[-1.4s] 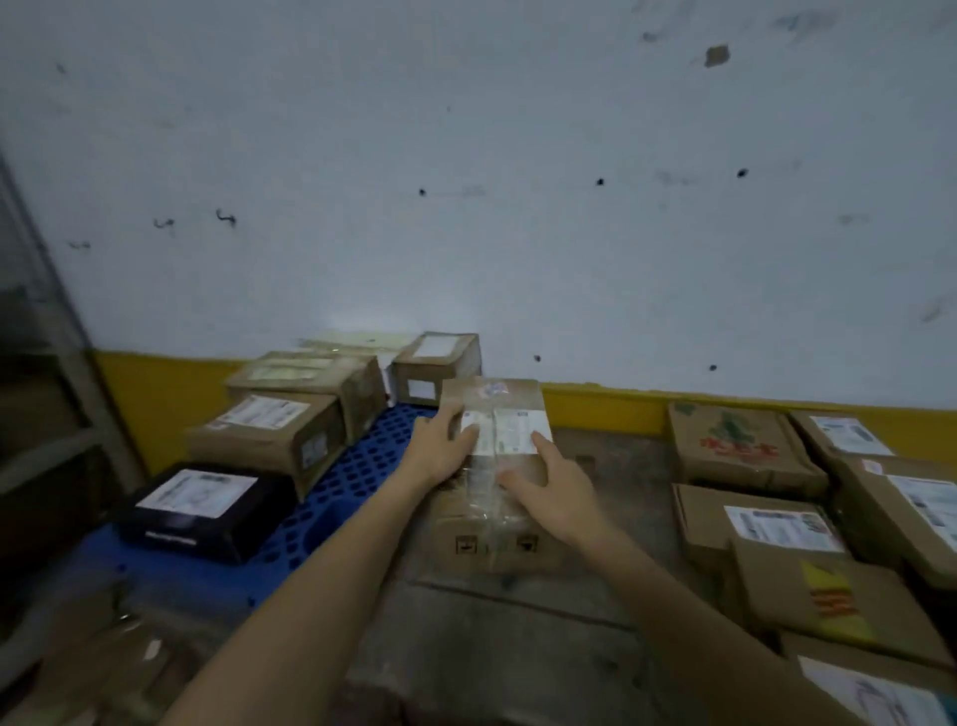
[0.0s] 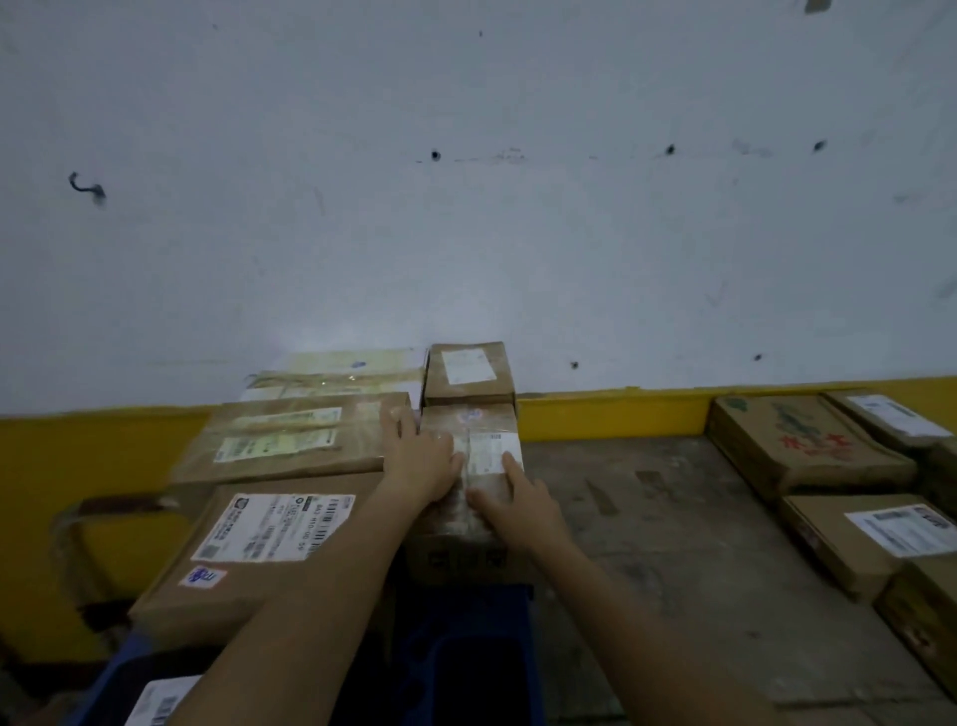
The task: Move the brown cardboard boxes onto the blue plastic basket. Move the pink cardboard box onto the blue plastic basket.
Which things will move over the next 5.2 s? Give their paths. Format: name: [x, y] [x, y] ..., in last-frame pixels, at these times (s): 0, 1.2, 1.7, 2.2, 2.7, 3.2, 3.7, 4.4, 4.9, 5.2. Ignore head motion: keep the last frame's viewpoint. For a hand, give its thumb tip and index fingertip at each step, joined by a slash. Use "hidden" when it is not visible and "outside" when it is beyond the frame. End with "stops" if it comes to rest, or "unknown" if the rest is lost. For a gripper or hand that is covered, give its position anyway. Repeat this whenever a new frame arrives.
pink cardboard box: hidden hidden outside outside outside outside outside outside [492, 628] [454, 616]
left hand: [459, 443]/[440, 439] [492, 415]/[469, 392] [843, 452]/[791, 423] outside outside outside outside outside [567, 705]/[490, 621] [478, 665]/[431, 603]
right hand: [469, 482]/[509, 447] [540, 462]/[557, 439] outside/[929, 520] outside outside outside outside outside outside/[710, 635] [572, 695]/[626, 615]

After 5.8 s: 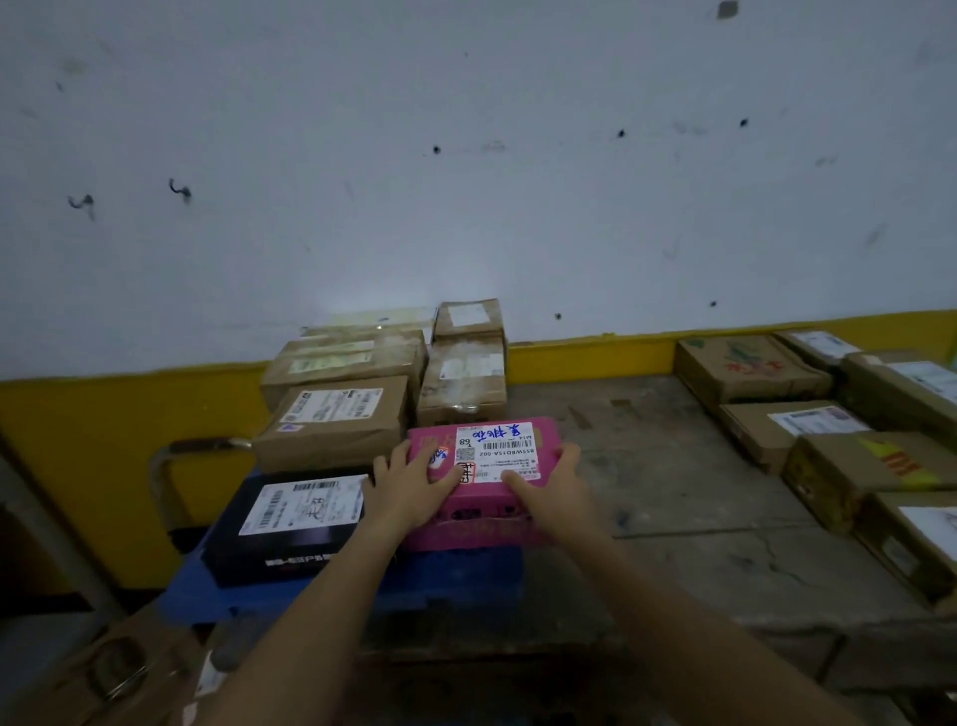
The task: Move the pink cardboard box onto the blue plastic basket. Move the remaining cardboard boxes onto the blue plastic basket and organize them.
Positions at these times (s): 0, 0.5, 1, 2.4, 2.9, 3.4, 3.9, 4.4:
pink cardboard box: [481, 482] [480, 477] [480, 475] [469, 467] stops
left hand: [461, 465]/[434, 435] [458, 460]/[431, 432] [445, 452]/[425, 434] [696, 375]/[673, 361] [724, 339]/[703, 328] [725, 346]/[706, 336] [717, 362]/[696, 355] [714, 351]/[689, 343]
right hand: [503, 471]/[554, 447] [499, 465]/[549, 445] [507, 455]/[554, 431] [773, 406]/[782, 367] [798, 371]/[821, 344] [794, 357]/[818, 342] [774, 364]/[794, 357] [764, 358]/[780, 357]

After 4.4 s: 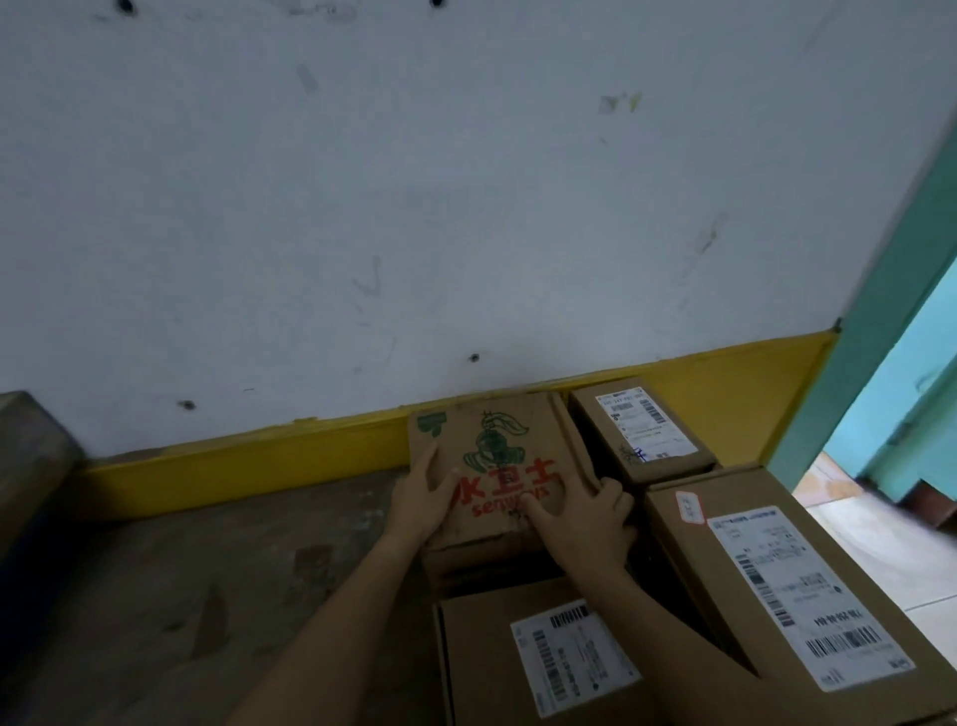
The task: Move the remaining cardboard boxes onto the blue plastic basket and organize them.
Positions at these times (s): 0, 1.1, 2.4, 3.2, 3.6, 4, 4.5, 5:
brown box with red and green print: [498, 476] outside outside outside outside outside outside outside
left hand: [458, 462]/[432, 435] outside outside outside outside outside outside outside
right hand: [524, 491]/[561, 471] outside outside outside outside outside outside outside

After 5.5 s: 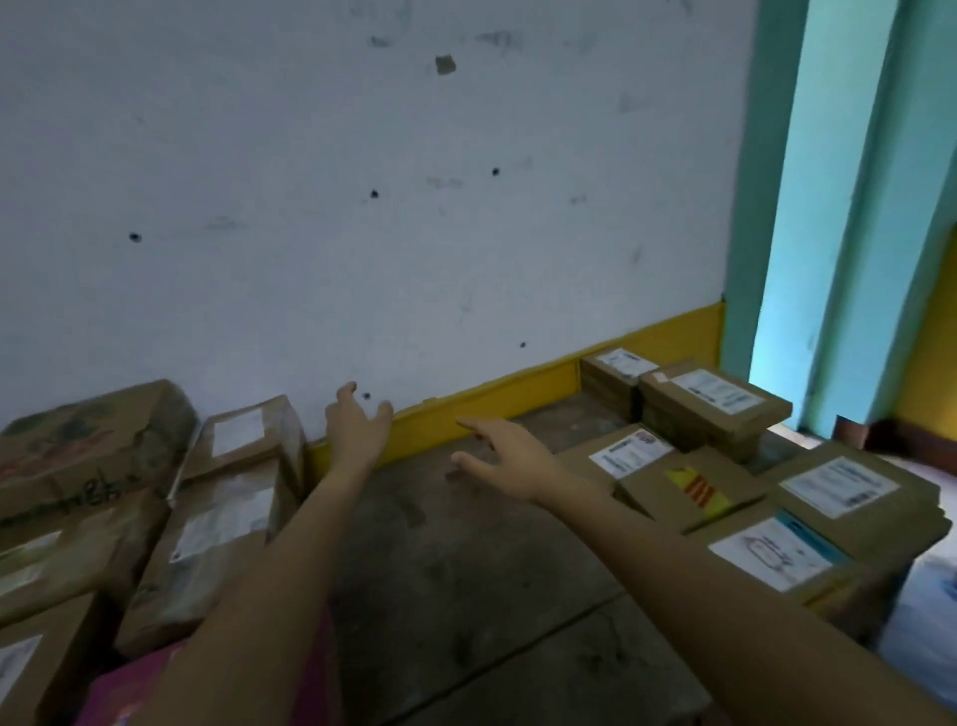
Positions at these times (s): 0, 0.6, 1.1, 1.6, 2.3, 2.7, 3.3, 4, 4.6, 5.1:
flat brown box with white label: [616, 457] [616, 457] [616, 457] [600, 460] [527, 439] [510, 452] [518, 437] [201, 485] outside outside
left hand: [387, 398]/[353, 382] [536, 409]/[510, 396] [575, 452]/[552, 446] [575, 455]/[550, 448] [494, 439]/[462, 428] [470, 452]/[435, 433] [477, 434]/[441, 415] [132, 478]/[97, 458] outside outside
right hand: [452, 451]/[458, 411] [606, 428]/[612, 406] [617, 451]/[632, 431] [618, 451]/[626, 426] [545, 437]/[557, 398] [530, 447]/[549, 400] [543, 431]/[562, 381] [235, 472]/[280, 417] [2, 551]/[74, 492] [42, 547]/[100, 498]

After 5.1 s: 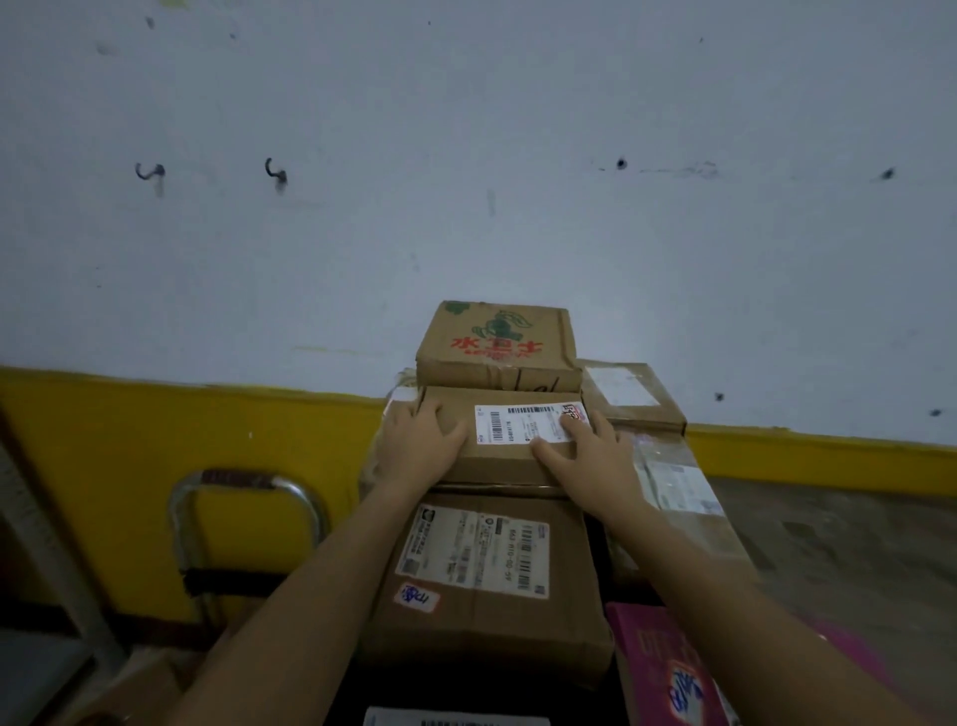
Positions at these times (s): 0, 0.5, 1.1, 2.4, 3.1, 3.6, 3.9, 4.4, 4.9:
flat brown box with white label and small sticker: outside outside outside outside outside outside outside [847, 486] [610, 476]
left hand: [460, 414]/[433, 392] [457, 412]/[437, 394] [651, 427]/[619, 403] outside outside outside outside/[929, 492] [893, 484]/[833, 450] [636, 484]/[578, 459]
right hand: [534, 437]/[562, 408] [535, 429]/[566, 404] [840, 516]/[831, 465] outside outside outside outside outside [764, 507]/[756, 452]

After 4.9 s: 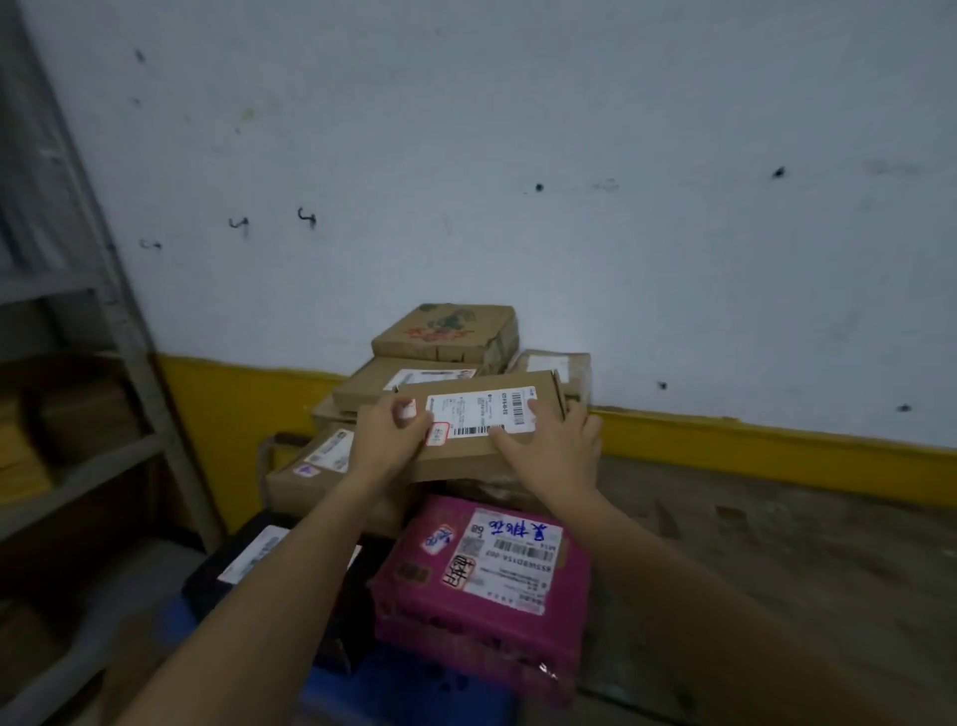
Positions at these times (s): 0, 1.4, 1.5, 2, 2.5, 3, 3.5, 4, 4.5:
flat brown box with white label and small sticker: [478, 424] [419, 373] [424, 374] [401, 369] stops
left hand: [430, 406]/[409, 393] [373, 340]/[373, 338] [373, 331]/[373, 326] [464, 352]/[466, 347] [748, 472]/[732, 452] outside/[936, 468] outside outside outside
right hand: [494, 420]/[529, 394] [430, 359]/[477, 344] [447, 362]/[492, 348] [607, 427]/[652, 403] [921, 594]/outside outside outside outside outside

